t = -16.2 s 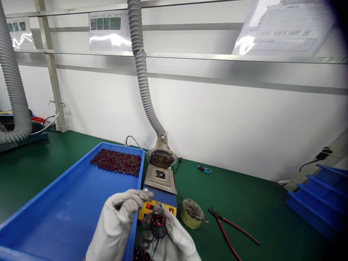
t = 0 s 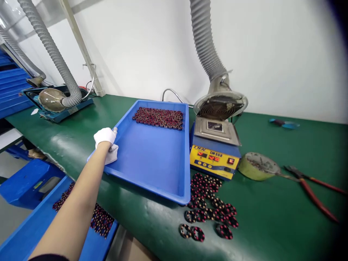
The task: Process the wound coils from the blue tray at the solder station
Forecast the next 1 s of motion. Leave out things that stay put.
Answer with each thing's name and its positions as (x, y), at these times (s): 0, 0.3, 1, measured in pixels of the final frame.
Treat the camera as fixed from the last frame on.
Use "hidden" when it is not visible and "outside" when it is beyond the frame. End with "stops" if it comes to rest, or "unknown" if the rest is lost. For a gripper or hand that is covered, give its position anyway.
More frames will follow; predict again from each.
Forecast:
white work glove: hidden (117, 152) (188, 173)

